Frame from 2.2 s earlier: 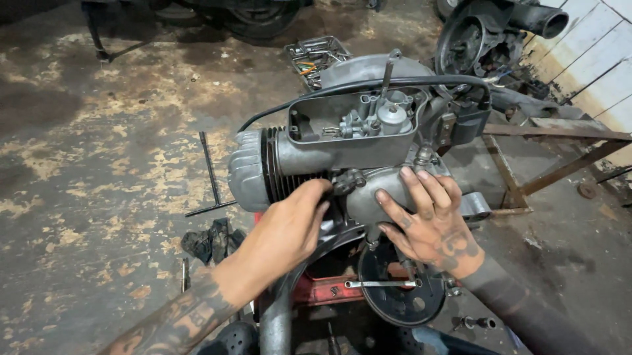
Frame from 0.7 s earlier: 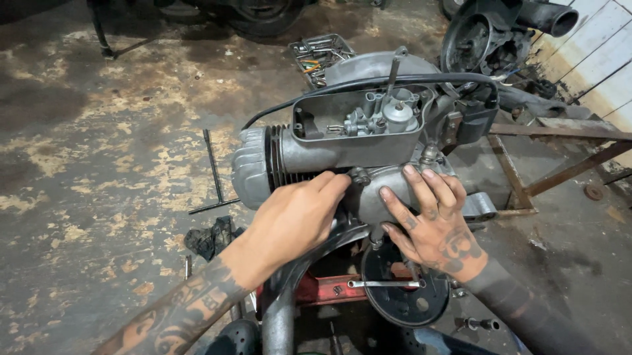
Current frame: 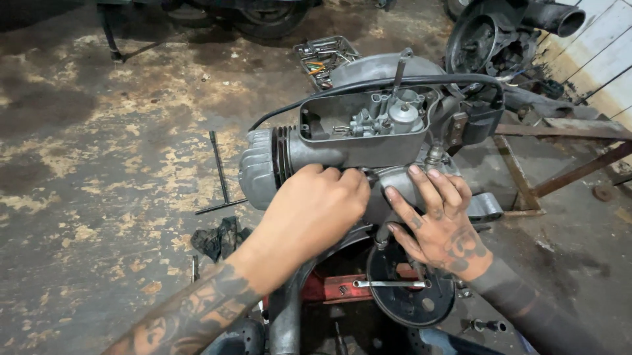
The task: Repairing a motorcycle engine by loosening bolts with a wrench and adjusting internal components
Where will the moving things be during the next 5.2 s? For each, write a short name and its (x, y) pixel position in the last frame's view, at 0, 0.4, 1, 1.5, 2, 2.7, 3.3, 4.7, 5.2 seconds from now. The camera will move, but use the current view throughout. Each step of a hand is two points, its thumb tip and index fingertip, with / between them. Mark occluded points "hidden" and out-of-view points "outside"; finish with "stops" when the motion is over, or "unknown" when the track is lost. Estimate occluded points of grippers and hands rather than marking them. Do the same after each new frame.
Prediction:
metal ring wrench: (361, 179) (364, 177) hidden hidden (357, 181) (359, 178) (358, 182) (355, 198) (357, 184)
left hand: (344, 193)/(355, 184) (345, 202)/(357, 195) (343, 197)/(359, 180) (350, 188)/(358, 185) (322, 205)/(348, 182) (336, 199)/(352, 190) (329, 207)/(348, 187) (348, 210)/(356, 191) (339, 209)/(356, 193)

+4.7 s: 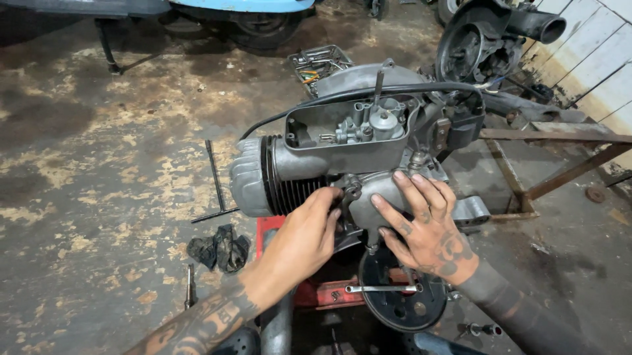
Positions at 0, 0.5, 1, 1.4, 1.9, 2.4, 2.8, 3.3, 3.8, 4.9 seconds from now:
metal ring wrench: (342, 200) (343, 186) (342, 188) (342, 190) (341, 192) (339, 200) hidden hidden hidden (346, 187)
left hand: (335, 212)/(343, 194) (326, 210)/(343, 195) (322, 200)/(337, 189) (321, 203)/(339, 183) (324, 213)/(340, 185) (333, 214)/(341, 188) (322, 201)/(338, 183) (324, 199)/(339, 185) (335, 198)/(339, 187) (321, 217)/(340, 181)

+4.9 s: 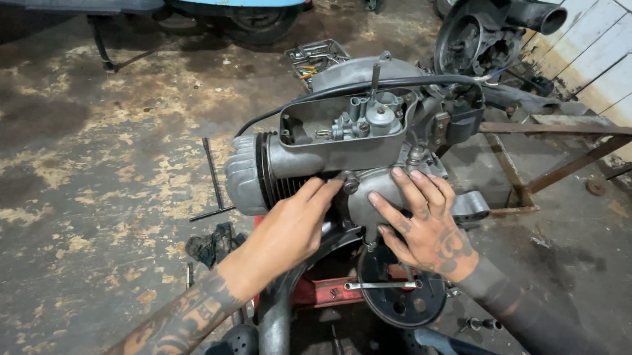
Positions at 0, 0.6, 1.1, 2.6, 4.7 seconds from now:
metal ring wrench: (345, 184) (338, 184) (333, 184) (342, 182) (319, 245)
left hand: (319, 216)/(338, 179) (319, 204)/(332, 187) (304, 212)/(318, 197) (319, 208)/(337, 190) (316, 260)/(316, 242)
right hand: (381, 227)/(372, 194) (380, 227)/(371, 194) (378, 224)/(366, 195) (376, 222)/(365, 193) (451, 293)/(443, 246)

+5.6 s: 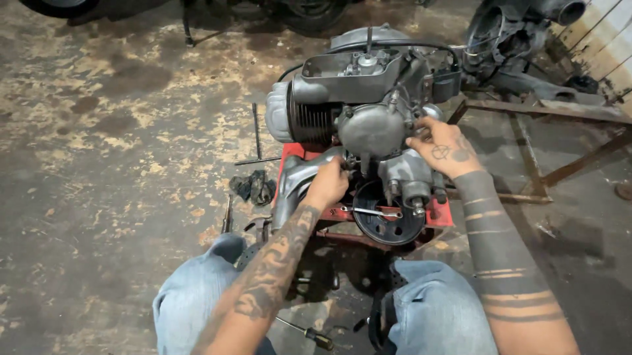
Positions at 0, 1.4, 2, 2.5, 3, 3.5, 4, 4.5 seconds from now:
metal ring wrench: (347, 165) (345, 164) (343, 163) (345, 163) (345, 162) (346, 161) (332, 150) (308, 169)
left hand: (345, 172)/(344, 166) (347, 173)/(343, 169) (341, 171)/(341, 164) (344, 171)/(345, 163) (343, 171)/(341, 163) (342, 168)/(344, 163) (337, 167)/(339, 161) (303, 182)/(309, 165)
right hand: (412, 145)/(415, 133) (412, 156)/(417, 145) (412, 157)/(416, 146) (412, 158)/(418, 148) (411, 160)/(416, 150) (410, 160)/(416, 150) (411, 160)/(417, 148) (425, 170)/(431, 159)

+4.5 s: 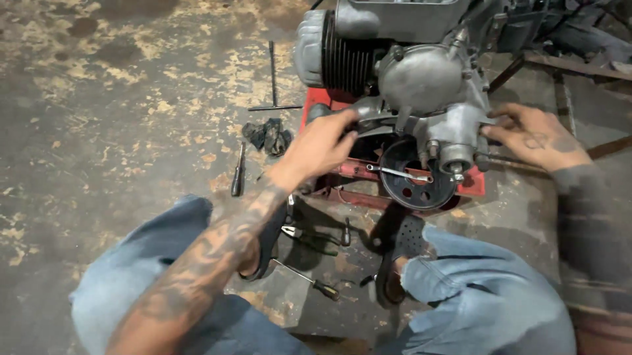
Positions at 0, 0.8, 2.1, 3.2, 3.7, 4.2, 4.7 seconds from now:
metal ring wrench: (355, 122) (146, 166) (154, 186) (398, 152) (368, 142) (367, 137) (383, 129)
left hand: (349, 137)/(357, 117) (142, 181)/(146, 162) (153, 196)/(157, 182) (401, 165)/(404, 144) (374, 138)/(369, 122) (364, 99)/(338, 24) (322, 75)/(308, 10)
right hand: (489, 133)/(495, 121) (352, 220)/(356, 218) (343, 203)/(350, 192) (378, 174)/(380, 153) (365, 155)/(362, 149) (361, 152)/(361, 147) (384, 145)/(383, 140)

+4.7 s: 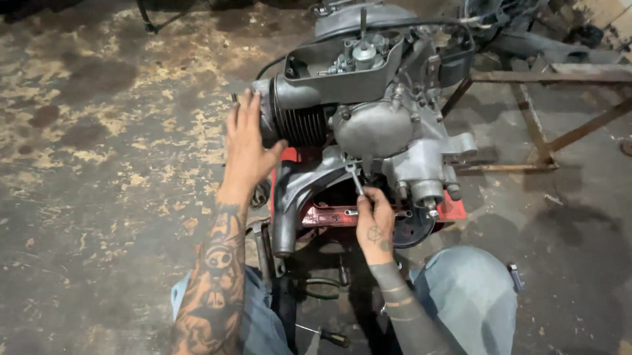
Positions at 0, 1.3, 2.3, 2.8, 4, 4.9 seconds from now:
metal ring wrench: (357, 183) (367, 180) (358, 182) (340, 185) (366, 179) (333, 184)
right hand: (361, 199)/(360, 194) (371, 191)/(369, 184) (361, 193)/(359, 186) (345, 188)/(340, 184) (372, 191)/(368, 184) (336, 185)/(332, 183)

